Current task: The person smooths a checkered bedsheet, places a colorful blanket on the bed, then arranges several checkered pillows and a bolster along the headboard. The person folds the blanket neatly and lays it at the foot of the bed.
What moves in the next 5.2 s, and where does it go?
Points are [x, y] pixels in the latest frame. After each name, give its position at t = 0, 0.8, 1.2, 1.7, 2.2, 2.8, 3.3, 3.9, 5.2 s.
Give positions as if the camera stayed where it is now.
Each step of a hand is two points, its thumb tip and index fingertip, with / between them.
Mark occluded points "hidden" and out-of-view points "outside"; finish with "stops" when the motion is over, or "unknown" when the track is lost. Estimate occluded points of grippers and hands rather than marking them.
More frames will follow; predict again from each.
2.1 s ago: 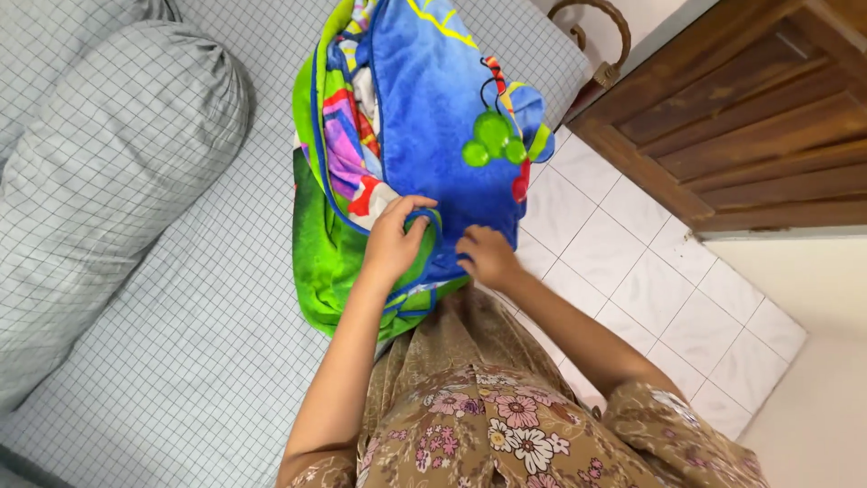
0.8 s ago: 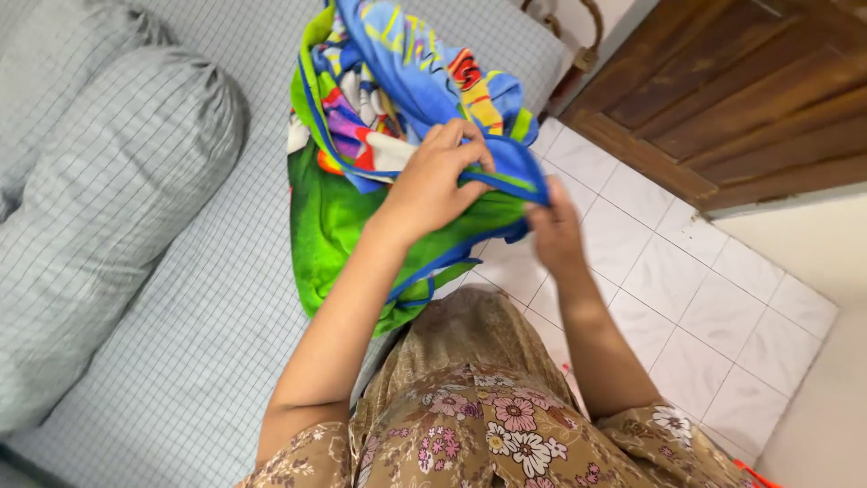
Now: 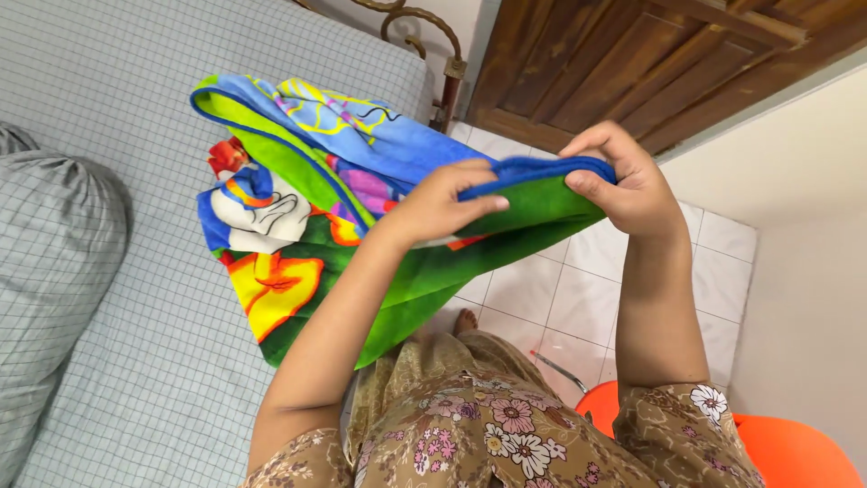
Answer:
colorful cartoon fleece blanket: [366, 217] [359, 257] [301, 253] [270, 237] [396, 169] [385, 217] [325, 214] [243, 246] [270, 171]
left hand: [503, 208]/[500, 194] [367, 168]/[379, 156] [180, 174]/[179, 163] [36, 199]/[9, 175] [158, 106]/[141, 91] [133, 158]/[127, 152] outside outside [287, 200]/[274, 178]
right hand: [572, 177]/[571, 158] [424, 216]/[432, 206] [395, 246]/[401, 243] [461, 189]/[459, 176] [675, 87]/[674, 69] [587, 171]/[585, 158] [603, 71]/[594, 56] [348, 148]/[346, 131] [326, 183]/[314, 152]

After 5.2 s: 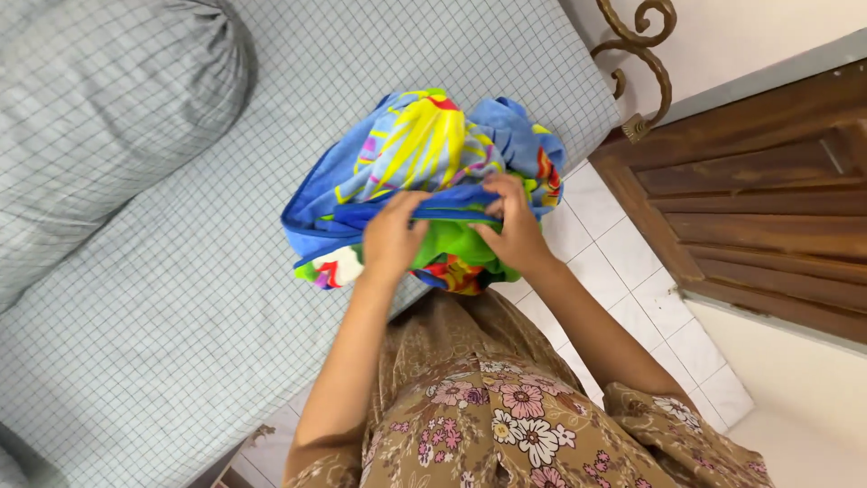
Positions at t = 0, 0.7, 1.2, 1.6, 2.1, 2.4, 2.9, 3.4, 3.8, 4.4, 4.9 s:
colorful cartoon fleece blanket: [427, 183] [441, 179] [446, 193] [485, 246] [557, 369] [644, 471] outside outside outside outside [674, 487]
left hand: [425, 222]/[428, 194] [376, 195]/[377, 175] [375, 220]/[376, 200] [421, 270]/[422, 255] [553, 361]/[557, 347] outside outside outside outside outside outside
right hand: [472, 228]/[482, 195] [507, 260]/[502, 249] [533, 263]/[537, 256] [681, 326]/[681, 331] outside outside outside outside outside outside outside

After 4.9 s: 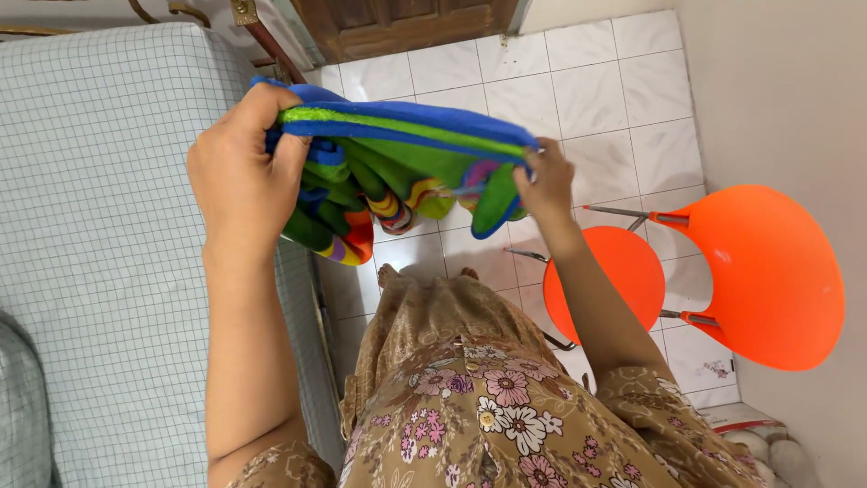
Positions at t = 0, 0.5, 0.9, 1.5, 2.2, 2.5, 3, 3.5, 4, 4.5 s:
colorful cartoon fleece blanket: [393, 163] [379, 180] [365, 195] [334, 242] [331, 197] [343, 168] [371, 173] [349, 189] [357, 197] [359, 186]
left hand: [301, 116]/[293, 113] [299, 140]/[295, 141] [287, 173]/[283, 178] [277, 245]/[262, 248] [125, 214]/[125, 218] [130, 173]/[133, 180] [176, 156]/[177, 171] [126, 203]/[133, 216] [147, 202]/[151, 215] [158, 193]/[162, 202]
right hand: [519, 169]/[520, 152] [476, 196]/[495, 172] [455, 171]/[488, 153] [384, 186]/[374, 175] [521, 86]/[524, 83] [574, 102]/[574, 91] [594, 117]/[600, 120] [578, 87]/[583, 83] [586, 98]/[613, 110] [601, 102]/[613, 97]

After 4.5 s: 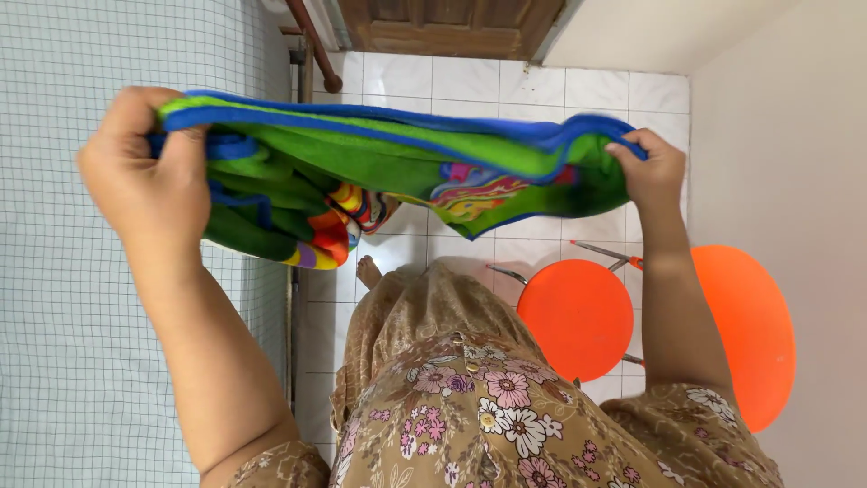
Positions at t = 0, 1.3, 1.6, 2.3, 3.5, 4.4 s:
colorful cartoon fleece blanket: [386, 163] outside [6, 48] [109, 88] [210, 56] outside
left hand: [187, 114]/[189, 124] outside outside [286, 150]/[259, 175] [341, 276]/[315, 273] outside
right hand: [629, 139]/[641, 137] outside outside outside/[130, 1] outside outside

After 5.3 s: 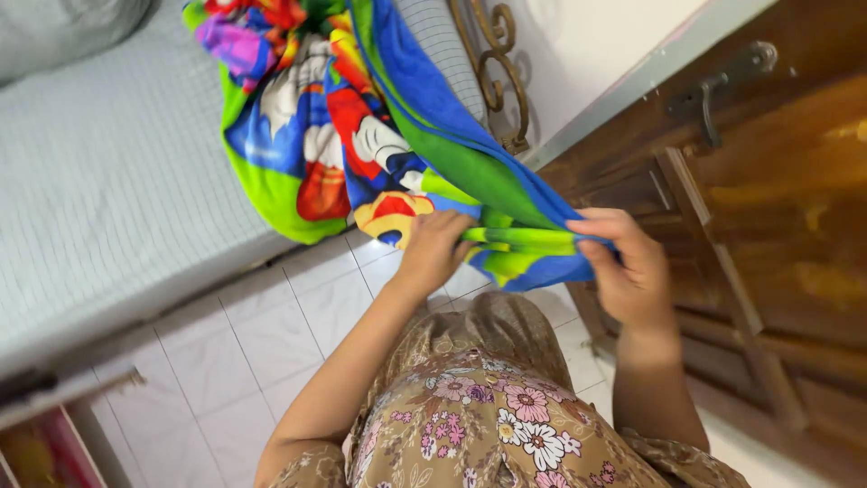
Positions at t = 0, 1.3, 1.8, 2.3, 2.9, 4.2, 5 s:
colorful cartoon fleece blanket: [373, 136] [420, 156] [441, 205] [363, 192] [325, 116] [425, 205] [503, 274]
left hand: [474, 247]/[474, 231] [495, 231]/[507, 212] [436, 204]/[451, 193] [477, 269]/[476, 261] [413, 235]/[419, 227] [422, 278]/[422, 254] [402, 256]/[417, 242]
right hand: [582, 240]/[577, 224] [752, 461]/[748, 470] [788, 474]/[792, 477] [671, 360]/[673, 355] [485, 289]/[496, 268] [665, 316]/[669, 316] [804, 480]/[824, 475]

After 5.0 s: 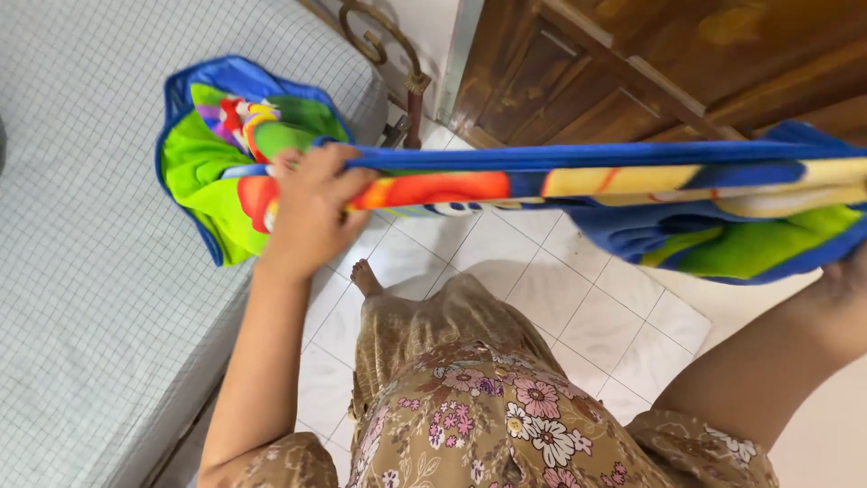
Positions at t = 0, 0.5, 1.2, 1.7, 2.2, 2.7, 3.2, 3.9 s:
colorful cartoon fleece blanket: [461, 176] [589, 203] [636, 260] [718, 226] [599, 208] [568, 231] [586, 239] [546, 133]
left hand: [362, 210]/[366, 187] [494, 201]/[534, 177] [609, 272]/[613, 245] [511, 217]/[540, 210] [522, 229]/[506, 200] [514, 223]/[486, 180] [452, 220]/[447, 196] [319, 206]/[315, 186]

